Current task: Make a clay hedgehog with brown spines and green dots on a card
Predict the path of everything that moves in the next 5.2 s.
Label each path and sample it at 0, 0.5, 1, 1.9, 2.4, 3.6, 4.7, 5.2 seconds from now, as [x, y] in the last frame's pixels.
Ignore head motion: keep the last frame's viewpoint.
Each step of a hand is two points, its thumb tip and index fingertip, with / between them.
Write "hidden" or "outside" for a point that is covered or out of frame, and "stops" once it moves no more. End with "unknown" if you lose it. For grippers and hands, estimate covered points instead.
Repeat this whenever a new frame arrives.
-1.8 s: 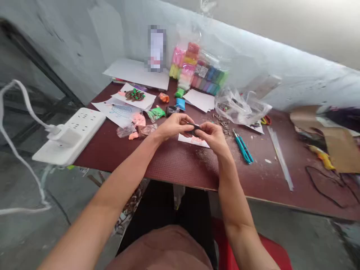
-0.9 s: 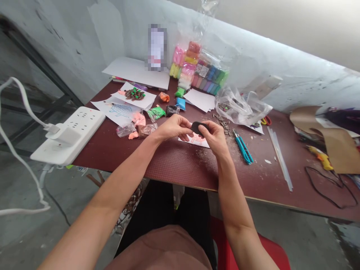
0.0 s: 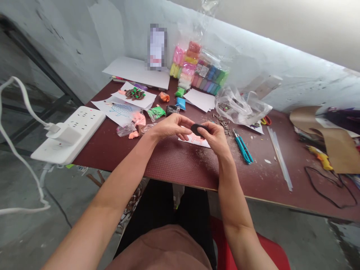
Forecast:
left hand: [196, 135]/[196, 131] [196, 129]/[194, 129] [196, 138]/[196, 134] [199, 133]/[197, 128] [197, 127]/[194, 128] [196, 129]/[195, 124] [186, 129]/[192, 127] [192, 134]/[194, 137]
right hand: [195, 128]/[196, 130] [191, 134]/[197, 134] [196, 129]/[196, 132] [193, 135]/[196, 136] [194, 134]/[199, 135] [199, 127]/[199, 127] [198, 132]/[198, 135] [197, 133]/[200, 133]

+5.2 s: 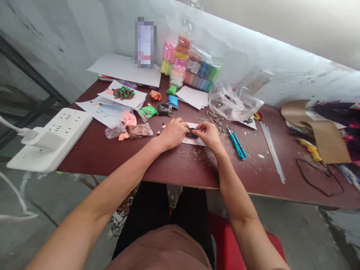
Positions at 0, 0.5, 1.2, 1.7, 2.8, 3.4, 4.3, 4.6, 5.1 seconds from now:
left hand: [186, 132]/[189, 135] [185, 133]/[190, 135] [184, 136]/[189, 138] [183, 135]/[190, 137] [181, 131]/[191, 127] [180, 131]/[190, 128] [183, 135]/[189, 138] [183, 135]/[189, 138] [184, 136]/[193, 137]
right hand: [192, 131]/[195, 131] [201, 132]/[195, 130] [202, 135]/[194, 132] [198, 139]/[189, 139] [194, 140]/[185, 137] [198, 141]/[188, 139] [200, 142]/[188, 140] [204, 142]/[193, 139] [204, 142]/[194, 137]

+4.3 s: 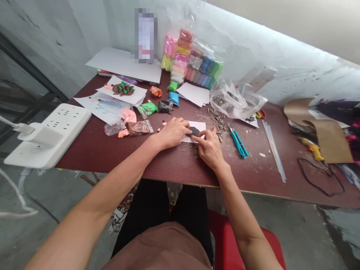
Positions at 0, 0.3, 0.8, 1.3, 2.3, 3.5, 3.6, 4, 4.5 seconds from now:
left hand: [183, 133]/[190, 136] [184, 133]/[190, 136] [184, 134]/[193, 135] [185, 136]/[194, 136] [185, 137]/[196, 137] [184, 134]/[195, 135] [182, 129]/[191, 130] [177, 125]/[180, 129] [185, 129]/[183, 126]
right hand: [201, 140]/[189, 137] [205, 140]/[194, 137] [205, 140]/[195, 135] [207, 140]/[197, 135] [207, 138]/[196, 131] [201, 133]/[191, 129] [201, 134]/[191, 130] [200, 133]/[190, 128] [194, 131]/[187, 125]

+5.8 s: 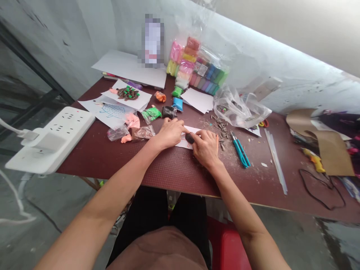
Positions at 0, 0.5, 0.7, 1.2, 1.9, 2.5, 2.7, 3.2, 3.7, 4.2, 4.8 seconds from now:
right hand: [195, 140]/[188, 135] [195, 140]/[186, 137] [194, 142]/[185, 138] [196, 146]/[187, 142] [204, 148]/[193, 142] [205, 148]/[195, 141] [207, 146]/[197, 136] [205, 145]/[195, 136] [206, 144]/[197, 136] [204, 143]/[192, 136] [198, 142]/[188, 135]

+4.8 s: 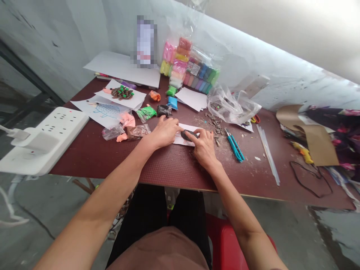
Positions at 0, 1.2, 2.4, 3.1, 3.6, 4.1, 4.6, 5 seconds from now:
left hand: [173, 130]/[182, 133] [176, 131]/[183, 133] [172, 127]/[180, 126] stops
right hand: [194, 139]/[184, 133] [206, 144]/[195, 136] [192, 138]/[183, 133] [197, 139]/[187, 132] [196, 143]/[184, 136] [204, 142]/[194, 134] [203, 145]/[192, 138] [203, 145]/[192, 140]

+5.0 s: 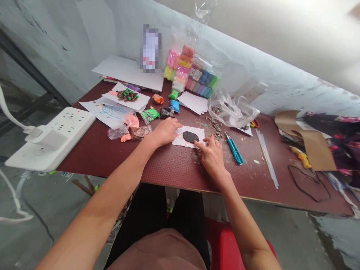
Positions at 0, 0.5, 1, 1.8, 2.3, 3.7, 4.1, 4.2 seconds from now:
left hand: [176, 131]/[181, 128] [175, 131]/[181, 128] [175, 131]/[181, 128] [176, 132]/[181, 128] [177, 127]/[182, 125] [162, 110]/[166, 111] [156, 112]/[160, 112] [154, 113]/[157, 113]
right hand: [204, 148]/[193, 142] [200, 146]/[188, 140] [206, 148]/[195, 142] [200, 147]/[189, 143] [197, 135]/[200, 138] [196, 127]/[194, 129] stops

